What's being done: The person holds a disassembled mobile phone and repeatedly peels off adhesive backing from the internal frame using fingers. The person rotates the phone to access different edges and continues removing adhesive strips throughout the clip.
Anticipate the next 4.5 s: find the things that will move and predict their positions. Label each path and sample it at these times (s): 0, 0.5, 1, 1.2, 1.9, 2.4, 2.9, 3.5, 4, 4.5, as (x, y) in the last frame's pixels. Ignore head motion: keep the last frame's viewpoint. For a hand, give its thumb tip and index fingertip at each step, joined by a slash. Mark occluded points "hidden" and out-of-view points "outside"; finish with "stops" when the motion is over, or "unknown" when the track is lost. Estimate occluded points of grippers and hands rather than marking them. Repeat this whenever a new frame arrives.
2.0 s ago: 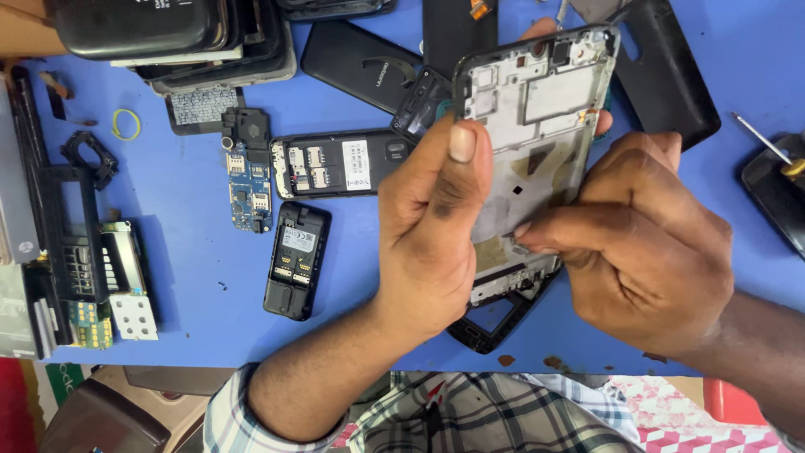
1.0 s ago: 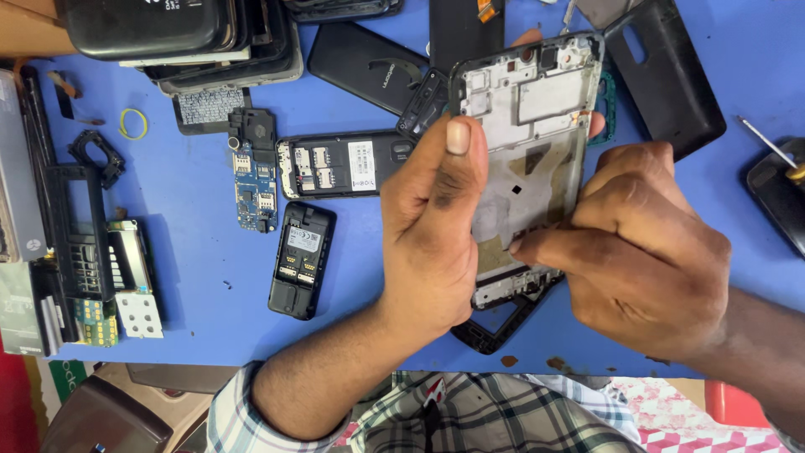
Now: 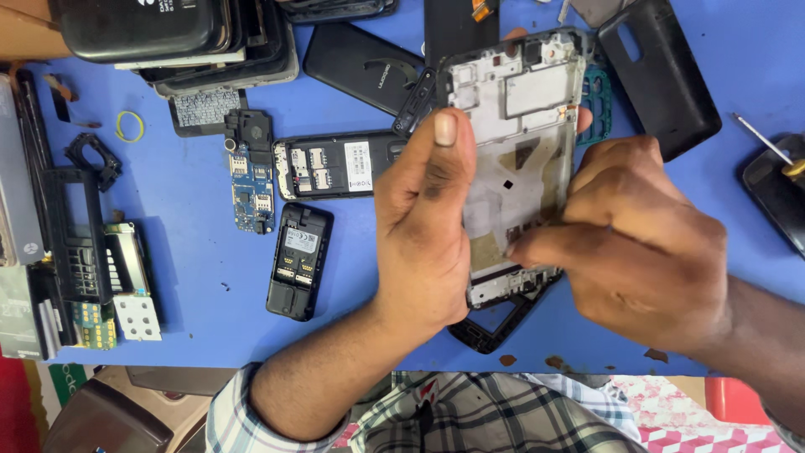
left hand: (441, 131)/(505, 152) (450, 130)/(519, 144) (447, 135)/(519, 135) (449, 130)/(528, 127) (450, 130)/(522, 135) (447, 130)/(515, 142) (449, 127)/(520, 135) (445, 131)/(517, 142) (439, 131)/(512, 136) (441, 134)/(510, 150)
right hand: (546, 238)/(527, 243) (547, 249)/(526, 246) (542, 229)/(525, 237) (542, 243)/(528, 245) (538, 240)/(525, 243) (539, 245)/(524, 247) (542, 252)/(523, 250) (548, 238)/(529, 248) (540, 261)/(526, 256) (527, 264)/(519, 256)

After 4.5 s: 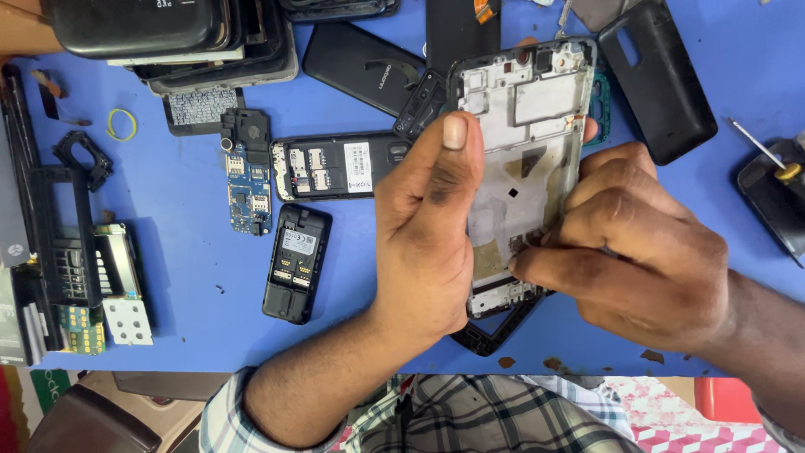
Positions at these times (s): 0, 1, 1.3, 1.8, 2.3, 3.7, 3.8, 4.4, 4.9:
silver smartphone inner frame with black rim: (518, 174) (516, 164) (471, 144) (449, 155) (460, 178) (486, 161) (499, 162) (543, 178) (538, 184)
left hand: (447, 138)/(513, 155) (438, 140)/(492, 160) (370, 118)/(435, 161) (336, 140)/(418, 131) (335, 168)/(410, 118) (403, 110)/(489, 67) (414, 123)/(500, 38) (463, 140)/(554, 55) (458, 155)/(554, 98)
right hand: (529, 268)/(523, 260) (578, 208)/(581, 208) (608, 148)/(598, 165) (606, 148)/(609, 127) (591, 170)/(593, 146) (652, 195)/(620, 162) (658, 196)/(634, 171) (558, 244)/(565, 245) (538, 241)/(546, 237)

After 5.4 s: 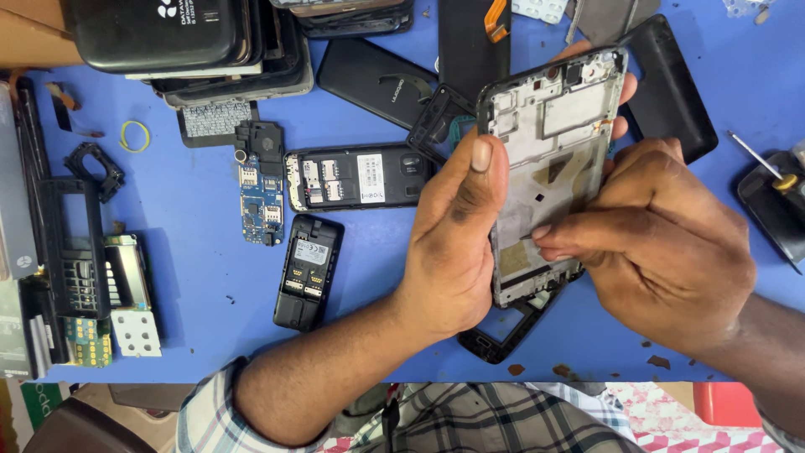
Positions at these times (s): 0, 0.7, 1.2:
left hand: (474, 152)/(554, 108) (471, 153)/(555, 102) (466, 174)/(549, 108)

